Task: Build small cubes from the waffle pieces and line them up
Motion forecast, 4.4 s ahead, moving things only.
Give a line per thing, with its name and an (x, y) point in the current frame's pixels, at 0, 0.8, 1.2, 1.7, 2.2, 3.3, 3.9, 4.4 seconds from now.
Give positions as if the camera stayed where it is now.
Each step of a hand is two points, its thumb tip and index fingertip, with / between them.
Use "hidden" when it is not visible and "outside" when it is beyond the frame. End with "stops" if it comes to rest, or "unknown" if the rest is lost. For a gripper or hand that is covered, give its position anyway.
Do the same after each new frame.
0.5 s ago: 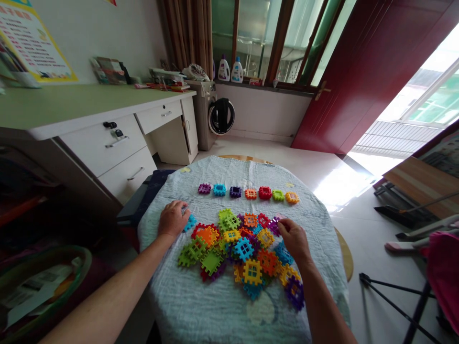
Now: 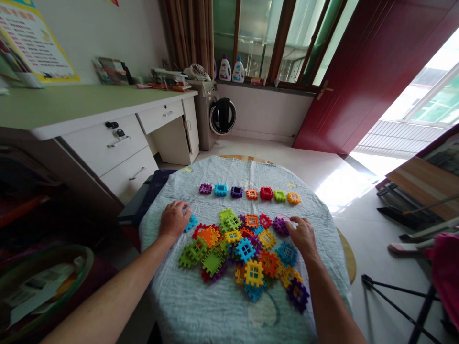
purple waffle pieces: (282, 227) (270, 227) (270, 228) (245, 222) (236, 231) (243, 225) (234, 215) (204, 188)
left hand: (187, 209)/(188, 208) (188, 209)/(188, 207) (188, 207)/(188, 207) (195, 207)/(195, 203) (236, 245)/(240, 225) (241, 235)/(247, 215) (235, 224)/(234, 209) (202, 196)/(202, 185)
right hand: (286, 221)/(288, 220) (270, 234)/(271, 216) (270, 234)/(270, 218) (247, 231)/(244, 208) (238, 241)/(232, 213) (248, 210)/(242, 213) (268, 204)/(255, 206) (288, 222)/(289, 219)

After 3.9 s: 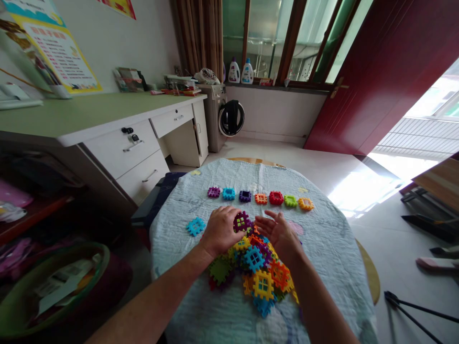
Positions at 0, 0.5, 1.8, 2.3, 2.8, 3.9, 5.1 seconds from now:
purple waffle pieces: (242, 222) (212, 191) stops
orange waffle frame pieces: (261, 227) (261, 227) (261, 227) (261, 227) (261, 227) (262, 229) (285, 241)
left hand: (243, 231)/(243, 215) (210, 200)/(211, 189) (211, 197)/(215, 190) (211, 198)/(217, 183) (203, 217)/(199, 207) (204, 224)/(205, 217) (204, 224)/(205, 217)
right hand: (279, 212)/(265, 213) (299, 230)/(301, 227) (301, 229)/(301, 228) (302, 228)/(301, 228) (302, 229)/(301, 229) (259, 241)/(259, 243) (285, 235)/(284, 231)

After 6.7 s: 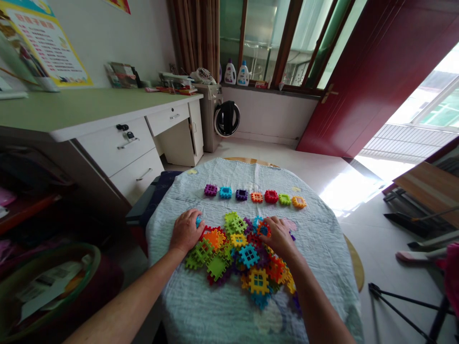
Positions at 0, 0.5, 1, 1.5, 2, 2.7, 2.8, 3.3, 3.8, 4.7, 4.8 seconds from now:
orange waffle frame pieces: (264, 230) (288, 228) (282, 237) (279, 234) (258, 195) stops
right hand: (262, 235)/(262, 223) (285, 231)/(283, 221) (280, 243)/(277, 233) (279, 240)/(278, 232) (256, 201)/(256, 192) (257, 201)/(256, 195) (257, 201)/(257, 194) (258, 201)/(257, 195) (258, 203)/(256, 194) (272, 217)/(272, 207) (288, 228)/(288, 221)

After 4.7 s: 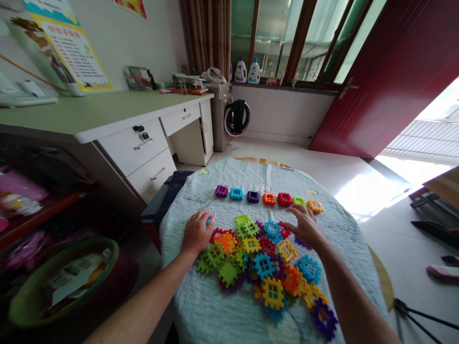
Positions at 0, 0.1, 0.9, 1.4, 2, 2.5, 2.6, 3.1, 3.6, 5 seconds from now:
green waffle pieces: (247, 228) (247, 228) (247, 228) (247, 228) (247, 228) (247, 228) (247, 228) (247, 228) (247, 228) (256, 240)
yellow window waffle piece: (273, 292) (273, 292) (273, 292) (273, 292) (273, 292) (275, 282) (277, 281) (290, 256) hidden hidden
blue window waffle piece: (264, 266) (264, 266) (264, 266) (264, 266) (264, 266) (264, 266) (265, 263) (267, 243) hidden hidden
solid orange waffle piece: (226, 243) (226, 243) (226, 243) (226, 243) (226, 243) (226, 243) (226, 243) (226, 243) (232, 234) (220, 250)
left hand: (212, 219)/(213, 218) (213, 219)/(213, 218) (215, 236)/(212, 220) (230, 280)/(227, 238) (226, 258)/(225, 242) (234, 276)/(230, 242) (233, 274)/(230, 243) (230, 267)/(228, 244) (230, 267)/(228, 244) (223, 258)/(221, 238)
right hand: (285, 222)/(285, 212) (304, 234)/(303, 227) (323, 249)/(317, 245) (322, 250)/(317, 246) (317, 253)/(314, 246) (270, 306)/(274, 260) (272, 295)/(273, 258) (282, 258)/(292, 236) (251, 232)/(252, 220) (269, 247)/(259, 231)

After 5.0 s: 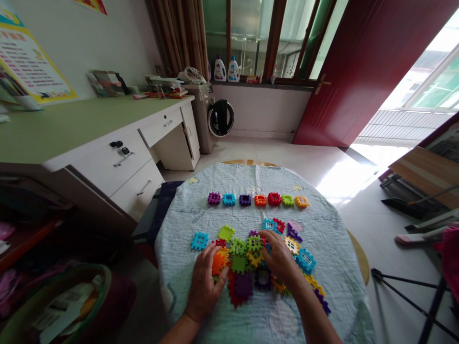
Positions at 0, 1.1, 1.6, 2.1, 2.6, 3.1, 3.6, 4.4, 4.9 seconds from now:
green waffle pieces: (252, 245) (249, 248) (246, 244) (243, 240) (245, 241) (249, 244) (246, 258) (210, 218) (200, 199)
left hand: (223, 266)/(219, 247) (236, 267)/(246, 264) (233, 243)/(238, 240) (241, 241)/(240, 242) (246, 242)/(245, 244) (245, 250)/(242, 238) (237, 267)/(249, 251) (206, 228)/(212, 212) (196, 206)/(201, 197)
right hand: (265, 248)/(254, 234) (254, 256)/(252, 239) (256, 251)/(254, 232) (244, 251)/(247, 231) (244, 247)/(248, 230) (248, 254)/(247, 236) (248, 270)/(241, 257) (288, 236)/(290, 220) (312, 241)/(315, 236)

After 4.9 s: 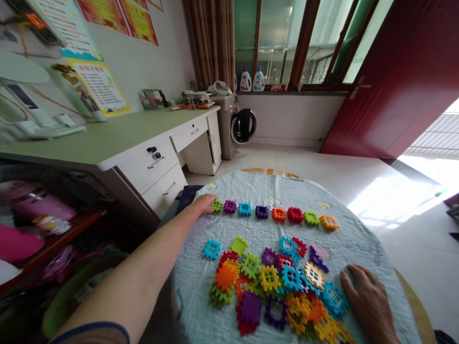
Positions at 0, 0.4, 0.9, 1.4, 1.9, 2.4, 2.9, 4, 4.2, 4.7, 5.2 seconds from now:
solid orange waffle piece: (227, 276) (227, 276) (227, 276) (227, 276) (227, 276) (232, 259) (245, 261) stops
left hand: (211, 212)/(217, 203) (210, 213)/(219, 201) (211, 212)/(217, 204) (210, 211)/(219, 198) (231, 287)/(230, 258) (230, 269)/(234, 246) (235, 269)/(235, 245) (218, 253)/(218, 244) stops
right hand: (342, 275)/(346, 268) (341, 274)/(346, 267) (342, 275)/(347, 268) (343, 274)/(346, 268) (342, 274)/(346, 267) (343, 274)/(346, 267) (343, 273)/(346, 267) (344, 274)/(346, 267) (344, 274)/(345, 266) (308, 325)/(295, 297) (313, 312)/(302, 301)

